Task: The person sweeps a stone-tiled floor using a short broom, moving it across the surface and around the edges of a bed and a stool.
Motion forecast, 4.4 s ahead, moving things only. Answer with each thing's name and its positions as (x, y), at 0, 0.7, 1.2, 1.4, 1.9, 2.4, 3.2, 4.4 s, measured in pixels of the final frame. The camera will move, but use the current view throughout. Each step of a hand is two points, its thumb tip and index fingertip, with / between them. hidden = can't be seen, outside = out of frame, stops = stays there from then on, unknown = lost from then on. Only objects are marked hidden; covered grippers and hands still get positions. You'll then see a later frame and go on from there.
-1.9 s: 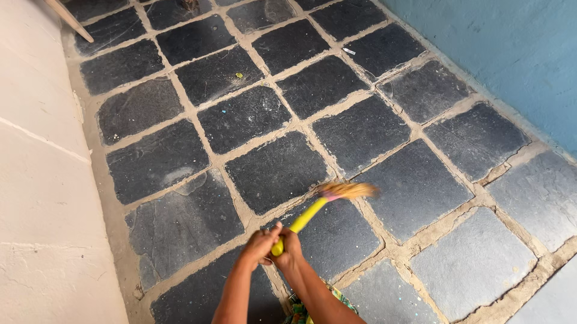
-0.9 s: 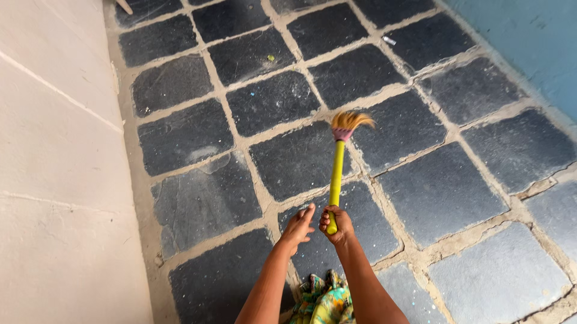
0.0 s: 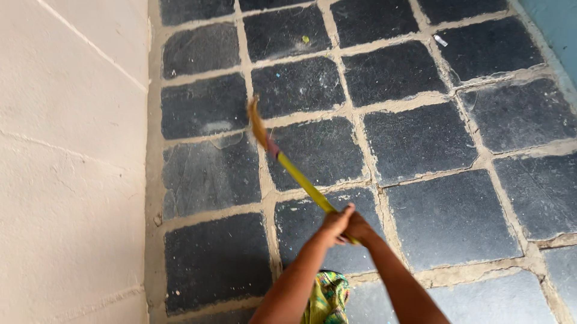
short grass broom with yellow handle: (288, 167) (344, 136) (357, 158) (363, 136) (329, 157) (324, 174) (370, 203) (449, 169)
left hand: (352, 203)/(344, 218) (411, 183)/(397, 196) (411, 185)/(402, 200) (395, 166)/(391, 182) (376, 180)/(371, 196) (406, 195)/(392, 212) (460, 209)/(455, 226) (453, 236)/(432, 241)
right hand: (338, 224)/(340, 228) (406, 197)/(401, 201) (397, 213)/(403, 214) (389, 191)/(392, 189) (369, 201)/(368, 199) (387, 218)/(394, 213) (445, 232)/(450, 231) (437, 243)/(436, 241)

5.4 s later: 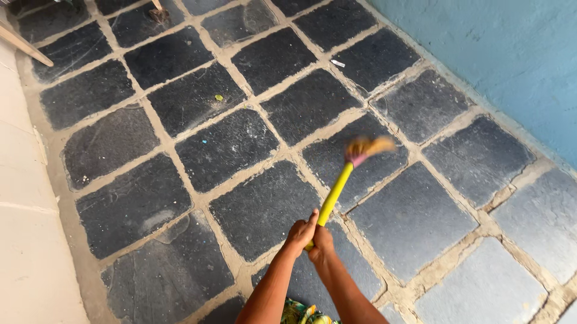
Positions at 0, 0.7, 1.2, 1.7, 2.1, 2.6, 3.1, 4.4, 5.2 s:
short grass broom with yellow handle: (342, 180) (377, 168) (357, 163) (367, 163) (349, 130) (371, 133) (408, 166) (359, 115) (333, 100)
left hand: (315, 210)/(312, 231) (329, 199)/(333, 208) (332, 193)/(337, 209) (338, 189)/(341, 205) (340, 182)/(348, 192) (374, 176)/(374, 188) (383, 180)/(383, 193) (329, 128)/(337, 143) (318, 123)/(324, 136)
right hand: (314, 220)/(307, 222) (337, 209)/(338, 209) (337, 198)/(336, 201) (339, 199)/(337, 207) (343, 184)/(342, 183) (371, 183)/(369, 183) (377, 187)/(374, 190) (336, 140)/(335, 142) (327, 129)/(325, 132)

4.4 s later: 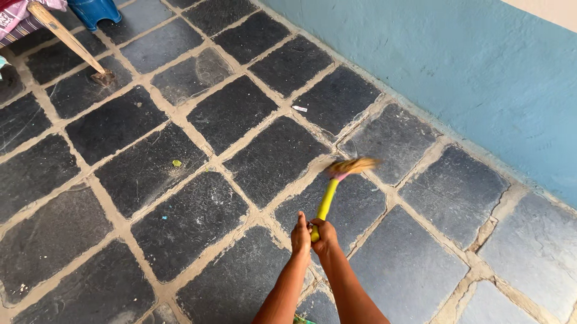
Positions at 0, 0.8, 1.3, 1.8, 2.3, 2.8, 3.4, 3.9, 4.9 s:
short grass broom with yellow handle: (332, 188) (301, 170) (302, 176) (298, 161) (332, 151) (340, 163) (388, 185) (398, 157) (423, 181)
left hand: (300, 213)/(312, 225) (287, 210)/(297, 216) (288, 210)/(297, 218) (290, 212)/(299, 222) (297, 206)/(308, 215) (311, 202)/(320, 210) (340, 184)/(340, 200) (346, 177)/(348, 193) (373, 182)/(369, 196)
right hand: (311, 217)/(310, 219) (299, 204)/(298, 206) (294, 212)/(292, 217) (297, 213)/(296, 212) (311, 207)/(311, 207) (328, 201)/(327, 202) (340, 198)/(337, 201) (349, 191)/(348, 192) (374, 194)/(376, 195)

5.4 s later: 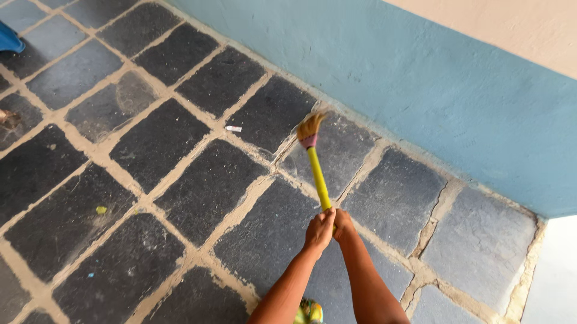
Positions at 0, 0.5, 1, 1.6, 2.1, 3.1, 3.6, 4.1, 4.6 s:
short grass broom with yellow handle: (316, 167) (305, 173) (292, 169) (241, 156) (226, 128) (267, 109) (292, 95) (286, 89) (266, 77)
small white paper scrap: (234, 129) (234, 129) (234, 129) (234, 129) (168, 103) (145, 98) stops
left hand: (332, 208)/(331, 217) (316, 203)/(311, 219) (275, 197)/(270, 213) (228, 192)/(236, 209) (222, 171)/(233, 183) (234, 131)/(243, 143) (252, 114)/(263, 123) (262, 110)/(268, 122) (258, 111)/(270, 126)
right hand: (329, 206)/(323, 208) (310, 209)/(305, 214) (275, 205)/(265, 208) (235, 205)/(231, 209) (238, 175)/(238, 178) (248, 144)/(250, 145) (266, 127)/(266, 129) (271, 115)/(272, 117) (263, 121)/(264, 121)

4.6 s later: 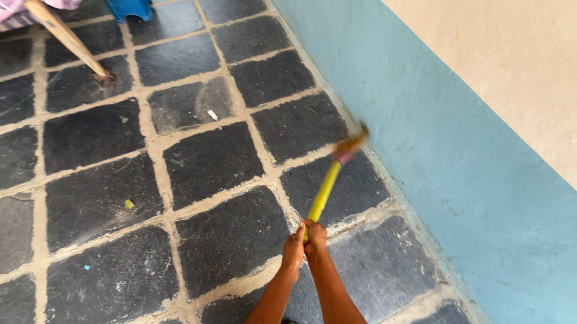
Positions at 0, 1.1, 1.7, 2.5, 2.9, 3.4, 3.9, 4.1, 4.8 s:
short grass broom with yellow handle: (331, 178) (274, 185) (269, 212) (279, 265) (239, 284) (332, 247) (340, 247) (361, 207) (356, 223)
left hand: (301, 224)/(308, 238) (281, 235)/(268, 239) (269, 252)/(262, 257) (285, 316)/(285, 320) (310, 304)/(309, 316) (399, 236)/(399, 242) (411, 200)/(412, 201) (416, 183)/(422, 182) (413, 199)/(414, 208)
right hand: (305, 219)/(305, 218) (281, 225)/(277, 230) (266, 239)/(264, 243) (278, 293)/(277, 297) (302, 314)/(304, 319) (393, 250)/(392, 250) (413, 210)/(413, 208) (426, 192)/(425, 189) (420, 220)/(419, 215)

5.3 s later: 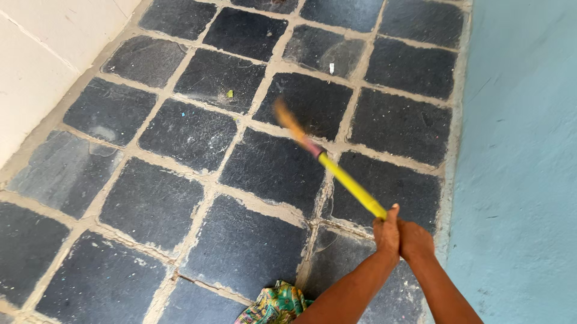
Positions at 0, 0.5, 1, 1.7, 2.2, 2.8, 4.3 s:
short grass broom with yellow handle: (334, 168) (375, 170) (257, 203) (250, 163) (259, 181) (176, 169) (294, 110)
left hand: (395, 206)/(390, 216) (388, 211)/(378, 222) (311, 224)/(315, 237) (273, 217)/(277, 232) (270, 217)/(269, 229) (214, 192)/(218, 207) (295, 139)/(297, 154)
right hand: (395, 231)/(394, 224) (391, 228)/(401, 226) (315, 241)/(320, 237) (278, 243)/(278, 241) (264, 231)/(266, 237) (216, 201)/(211, 209) (304, 155)/(304, 152)

